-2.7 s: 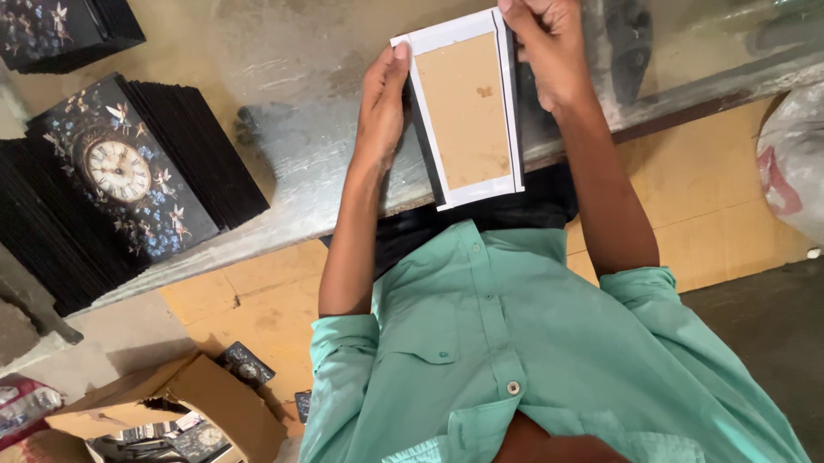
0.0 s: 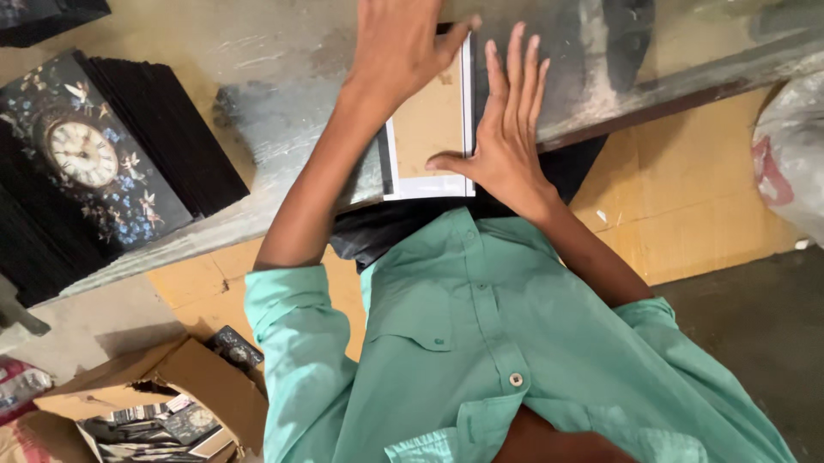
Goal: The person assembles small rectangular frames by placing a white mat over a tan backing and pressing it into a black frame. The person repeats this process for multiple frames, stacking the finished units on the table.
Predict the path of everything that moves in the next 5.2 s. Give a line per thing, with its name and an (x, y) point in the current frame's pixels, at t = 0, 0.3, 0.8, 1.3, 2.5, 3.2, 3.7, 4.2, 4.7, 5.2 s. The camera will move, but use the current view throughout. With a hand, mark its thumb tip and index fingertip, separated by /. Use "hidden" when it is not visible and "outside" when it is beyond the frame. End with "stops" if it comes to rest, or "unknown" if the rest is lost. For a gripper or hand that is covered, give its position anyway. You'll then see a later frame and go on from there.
tan board wrapped in black clock-print paper: (429, 118) (444, 66) (464, 79) (465, 112) (458, 130) (467, 136) (458, 132) (463, 139) (456, 134) (449, 130)
right hand: (426, 167)/(498, 51) (481, 110)/(624, 40) (502, 95)/(570, 17) (542, 38)/(520, 50) (515, 49)/(501, 63) (519, 45)/(509, 76) (506, 50)/(495, 64) (489, 58)/(492, 60) (487, 58)/(487, 55) (482, 61)/(482, 58)

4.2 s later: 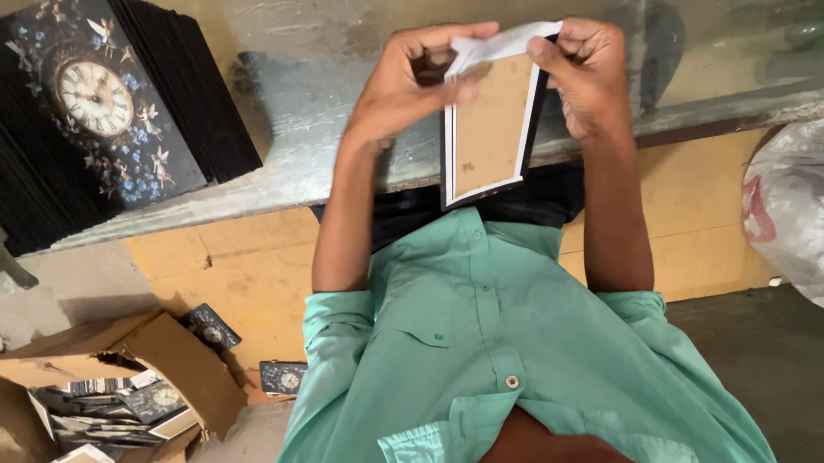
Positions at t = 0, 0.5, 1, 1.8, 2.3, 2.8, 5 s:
tan board wrapped in black clock-print paper: (492, 118) (485, 113) (478, 109) (476, 114) (468, 114) (457, 107) (89, 110)
left hand: (467, 44)/(479, 48) (458, 41)/(464, 47) (452, 39)/(450, 29) (454, 52)/(437, 53) unknown
right hand: (529, 39)/(531, 42) (528, 37)/(527, 35) (522, 40)/(522, 38) (494, 115)/(501, 52) (486, 106)/(553, 36) (443, 182)/(517, 71) (500, 123)/(515, 87)

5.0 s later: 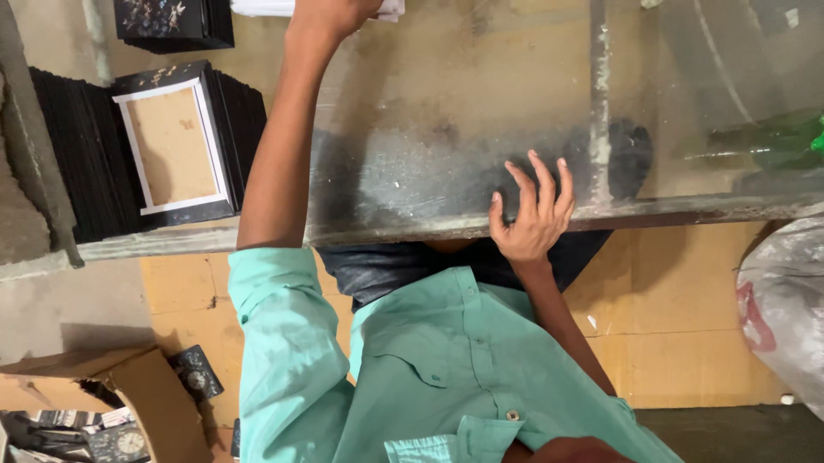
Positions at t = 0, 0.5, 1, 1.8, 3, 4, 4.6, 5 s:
right hand: (497, 193)/(511, 166) (501, 189)/(511, 164) (429, 15)/outside outside outside unknown

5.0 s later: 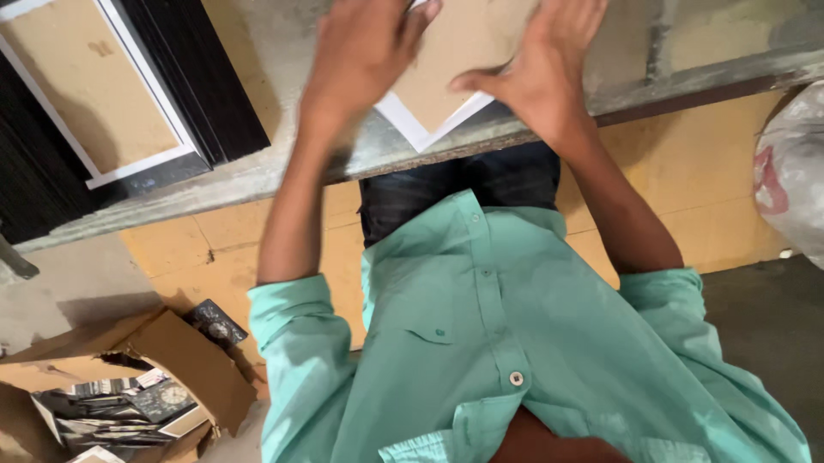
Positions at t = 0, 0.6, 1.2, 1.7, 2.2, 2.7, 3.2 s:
tan board wrapped in black clock-print paper: (457, 51) (464, 96) (479, 57) (465, 56) (484, 56) (472, 75) (467, 60)
left hand: (432, 8)/(418, 23) (430, 82)/outside (438, 54)/(465, 10) (436, 10)/outside outside outside outside
right hand: (465, 71)/outside (487, 78)/(488, 53) (500, 51)/outside (452, 113)/outside (536, 25)/outside outside outside

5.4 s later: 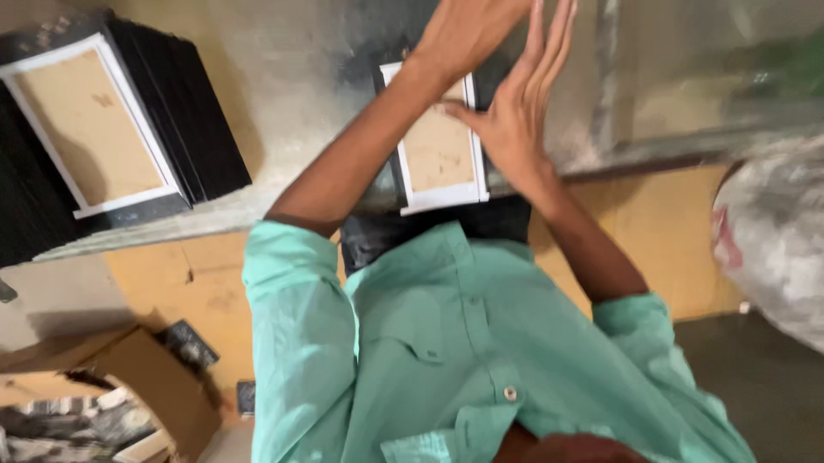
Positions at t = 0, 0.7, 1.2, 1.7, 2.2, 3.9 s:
tan board wrapped in black clock-print paper: (434, 135) outside (478, 113) (461, 123) (450, 125) (435, 142)
left hand: (516, 22)/(527, 6) (425, 62)/(426, 31) (415, 60)/(455, 62) (426, 69)/(431, 66) (404, 77)/(413, 50) (461, 52)/(437, 37)
right hand: (446, 116)/(544, 26) (551, 89)/(652, 33) (571, 45)/(529, 64) (518, 68)/(511, 78) (488, 79)/(484, 48) (431, 204)/(493, 101)

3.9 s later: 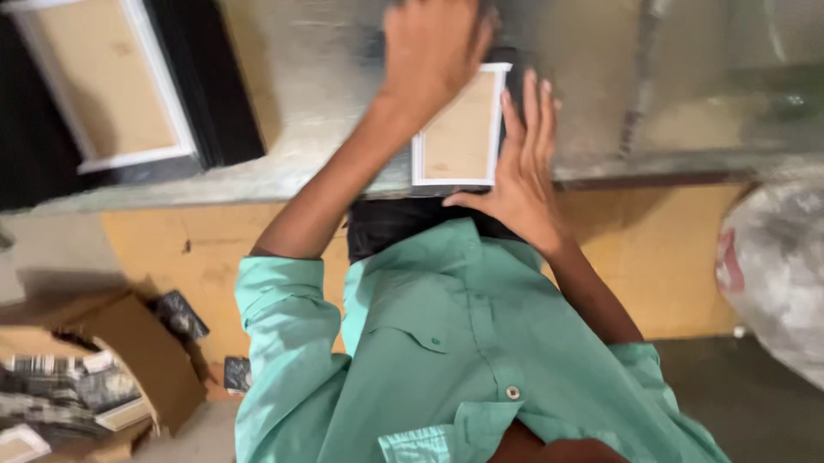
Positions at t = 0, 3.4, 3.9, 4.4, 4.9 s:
tan board wrapped in black clock-print paper: (460, 122) (97, 69) stops
tan board wrapped in black clock-print paper: hidden hidden outside (472, 147) (480, 78)
right hand: (445, 189)/(524, 86) (508, 118)/(524, 94) (577, 79)/outside (524, 149)/(522, 116) (534, 41)/(526, 15)

